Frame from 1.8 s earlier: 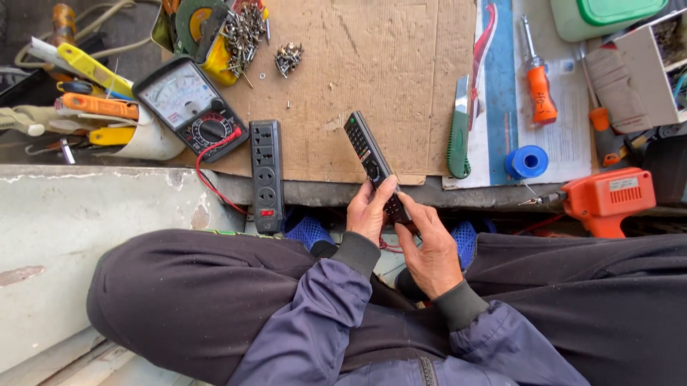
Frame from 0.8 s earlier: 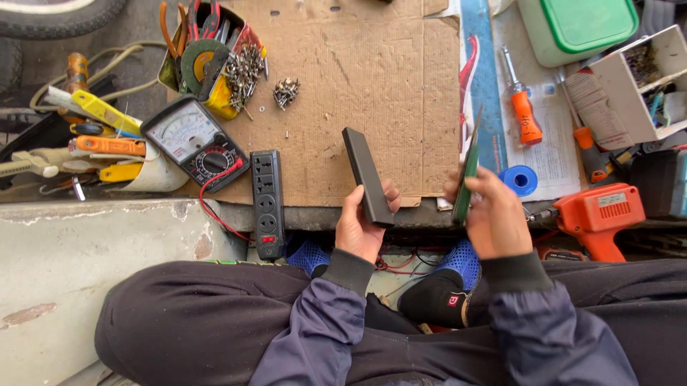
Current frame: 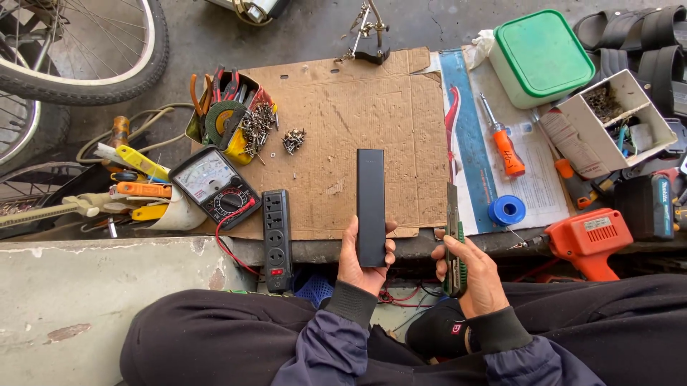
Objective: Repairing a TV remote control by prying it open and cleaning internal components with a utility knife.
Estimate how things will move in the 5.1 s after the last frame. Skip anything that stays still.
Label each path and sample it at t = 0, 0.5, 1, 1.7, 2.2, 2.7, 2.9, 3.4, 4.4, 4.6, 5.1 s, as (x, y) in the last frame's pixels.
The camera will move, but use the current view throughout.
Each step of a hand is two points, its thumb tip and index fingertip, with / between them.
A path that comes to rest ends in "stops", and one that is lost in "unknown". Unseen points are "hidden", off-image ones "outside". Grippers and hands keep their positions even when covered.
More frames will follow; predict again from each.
green utility knife: (454, 240) (453, 241) (449, 240) (447, 240) (446, 240) (444, 241) (441, 241) (412, 183) stops
left hand: (351, 219)/(375, 211) (351, 219)/(373, 211) (347, 212)/(370, 213) (345, 212)/(369, 211) (346, 213)/(370, 213) (344, 213)/(369, 212) (345, 213)/(369, 212) (344, 212)/(369, 212) (402, 232)/(402, 212) (411, 238)/(406, 213) (393, 216)/(399, 214)
right hand: (453, 240)/(440, 233) (449, 240)/(440, 233) (443, 239)/(438, 231) (438, 239)/(434, 232) (437, 240)/(433, 234) (433, 243)/(434, 238) (427, 234)/(435, 226) (421, 226)/(426, 214) (435, 226)/(432, 216) (436, 226)/(431, 219) (431, 211)/(417, 216)

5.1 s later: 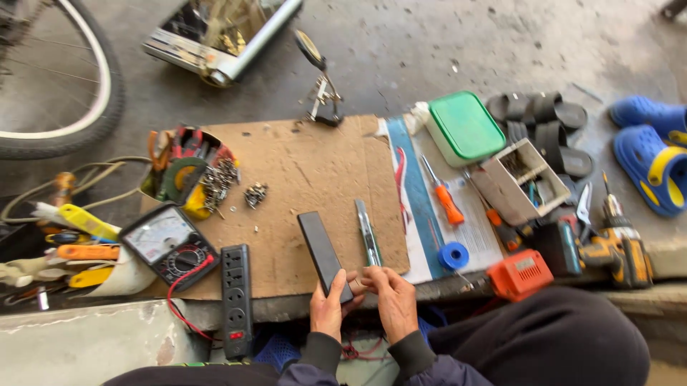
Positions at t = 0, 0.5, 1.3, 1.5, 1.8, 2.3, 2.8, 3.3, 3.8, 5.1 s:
black TV remote control: (324, 257) (308, 245) (270, 226) (237, 219) (232, 223) (233, 233) (233, 232) (234, 231) (233, 231) (290, 248)
magnifying glass on a stand with clips: (324, 81) (324, 81) (355, 136) (338, 246) (319, 319) (322, 323) (317, 324) (320, 319) (321, 318) (322, 111)
left hand: (340, 276)/(345, 272) (316, 258)/(323, 259) (256, 241)/(284, 237) (224, 245)/(258, 230) (219, 254)/(265, 240) (220, 262)/(261, 244) (220, 260)/(269, 244) (221, 261)/(261, 242) (221, 260)/(269, 243) (310, 255)/(298, 255)
right hand: (376, 269)/(363, 273) (328, 102)/(334, 93) (344, 142)/(338, 151) (337, 272)/(329, 265) (320, 335)/(316, 319) (321, 337)/(316, 320) (316, 339)/(310, 322) (317, 337)/(314, 319) (316, 336)/(313, 319) (322, 133)/(327, 121)

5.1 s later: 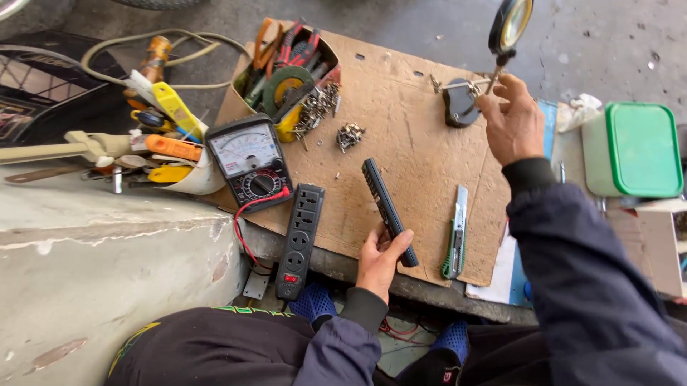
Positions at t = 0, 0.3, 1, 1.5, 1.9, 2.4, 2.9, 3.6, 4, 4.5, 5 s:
green utility knife: (456, 233) (454, 223) (470, 300) (463, 306) (460, 305) (461, 304) (460, 305) (455, 300) (456, 300) (462, 305) (463, 305)
magnifying glass on a stand with clips: (492, 70) (484, 106) stops
left hand: (414, 233)/(390, 221) (413, 224)/(391, 217) (405, 225)/(393, 218) (402, 225)/(392, 217) (400, 224)/(392, 218) (401, 225)/(392, 219) (401, 225)/(391, 219) (400, 224)/(391, 218) (403, 227)/(392, 217) stops
right hand: (485, 100)/(498, 86) (442, 235)/(465, 219) (458, 320)/(467, 287) (453, 317)/(455, 291) (452, 319)/(453, 290) (454, 317)/(453, 288) (454, 317)/(453, 289) (441, 309)/(444, 283) (440, 307)/(441, 285) (448, 311)/(451, 287) (448, 310)/(451, 286)

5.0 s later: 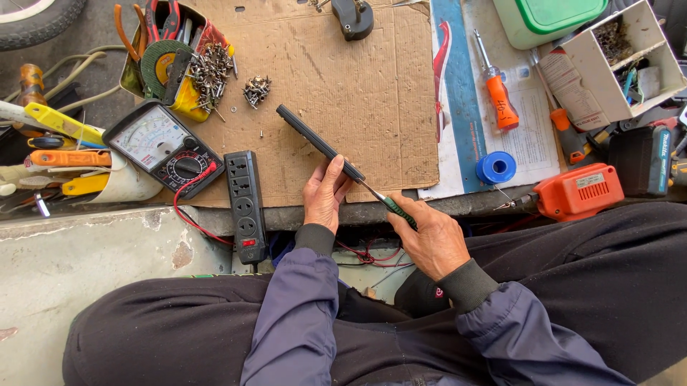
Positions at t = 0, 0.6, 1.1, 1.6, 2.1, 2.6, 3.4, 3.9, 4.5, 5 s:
black TV remote control: (320, 144) (319, 143) (322, 141) (324, 140) (347, 156) stops
green utility knife: (392, 204) (393, 201) (398, 197) (402, 189) (412, 176) (385, 177) (393, 160) (394, 164) stops
left hand: (340, 160)/(334, 155) (342, 161)/(335, 154) (343, 162)/(336, 154) (349, 161)/(336, 153) (363, 176)/(346, 171) (363, 178)/(346, 174) (365, 177)/(347, 172) stops
right hand: (390, 216)/(391, 194) (391, 213)/(393, 195) (402, 208)/(399, 192) (406, 200)/(401, 182) (408, 181)/(411, 169) (381, 192)/(390, 172) (393, 174)/(403, 172) (397, 175)/(410, 172) (400, 171)/(408, 166) (401, 172)/(405, 163)

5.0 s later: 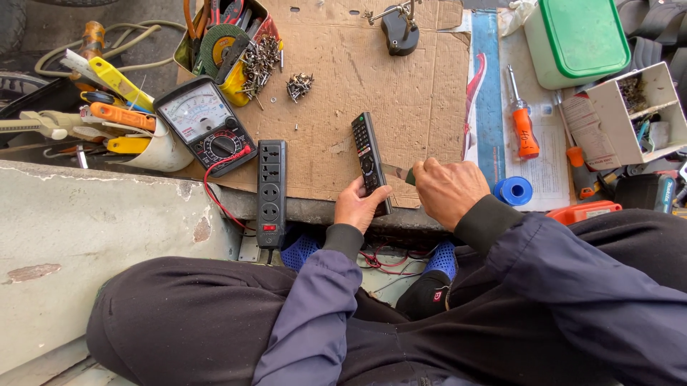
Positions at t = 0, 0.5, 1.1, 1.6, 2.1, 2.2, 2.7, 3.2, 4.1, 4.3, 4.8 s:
black TV remote control: (370, 164) (374, 165) (374, 166) (371, 166) (371, 166) (372, 165) (371, 164) (371, 164) (391, 151) (396, 151) (375, 150)
green utility knife: (416, 178) (422, 198) (425, 222) (429, 224) (424, 220) (425, 221) (422, 220) (418, 217) (451, 142) stops
left hand: (391, 188)/(368, 177) (387, 184)/(370, 177) (393, 180)/(370, 179) (393, 179)/(366, 181) (393, 179)/(367, 180) (393, 179)/(367, 180) (395, 180)/(367, 180) (393, 178)/(368, 179) (395, 168)/(381, 162) (395, 164)/(383, 156) (400, 183)/(375, 159)
right hand: (426, 185)/(430, 178) (428, 212)/(430, 191) (433, 235)/(437, 217) (428, 234)/(436, 226) (414, 222)/(417, 235) (413, 223)/(418, 238) (409, 216)/(420, 225) (410, 216)/(423, 225) (399, 176)/(409, 154) (391, 193)/(399, 163) (405, 199)/(405, 186)

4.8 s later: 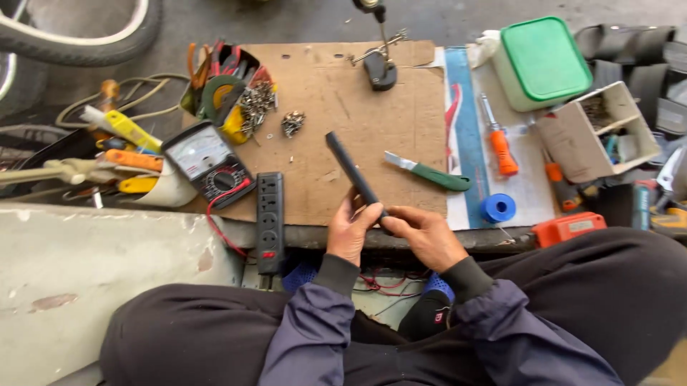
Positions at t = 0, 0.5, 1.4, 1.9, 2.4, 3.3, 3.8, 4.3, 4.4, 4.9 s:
black TV remote control: (356, 177) (358, 192) (320, 156) (336, 135) (348, 184) (337, 197) (306, 206) (316, 199) (320, 201) (329, 209)
orange-handled knife: (134, 161) (134, 161) (134, 161) (116, 125) (223, 28) (358, 163) (360, 161) (398, 177) (395, 204) (411, 223)
left hand: (382, 207)/(359, 184) (376, 222)/(351, 191) (357, 202)/(348, 190) (372, 217)/(367, 213) (354, 192)/(357, 193) (341, 213)/(331, 203) (312, 224)/(281, 197) (339, 209)/(303, 184) (347, 211)/(310, 183) (354, 214)/(326, 181)
right hand: (387, 221)/(387, 209) (384, 232)/(374, 224) (278, 190)/(279, 175) (90, 130)/(86, 126) (279, 8)/outside (382, 172)/(380, 166) (348, 152)/(354, 138) (416, 194)/(415, 184) (410, 217)/(412, 198) (415, 246)/(413, 221)

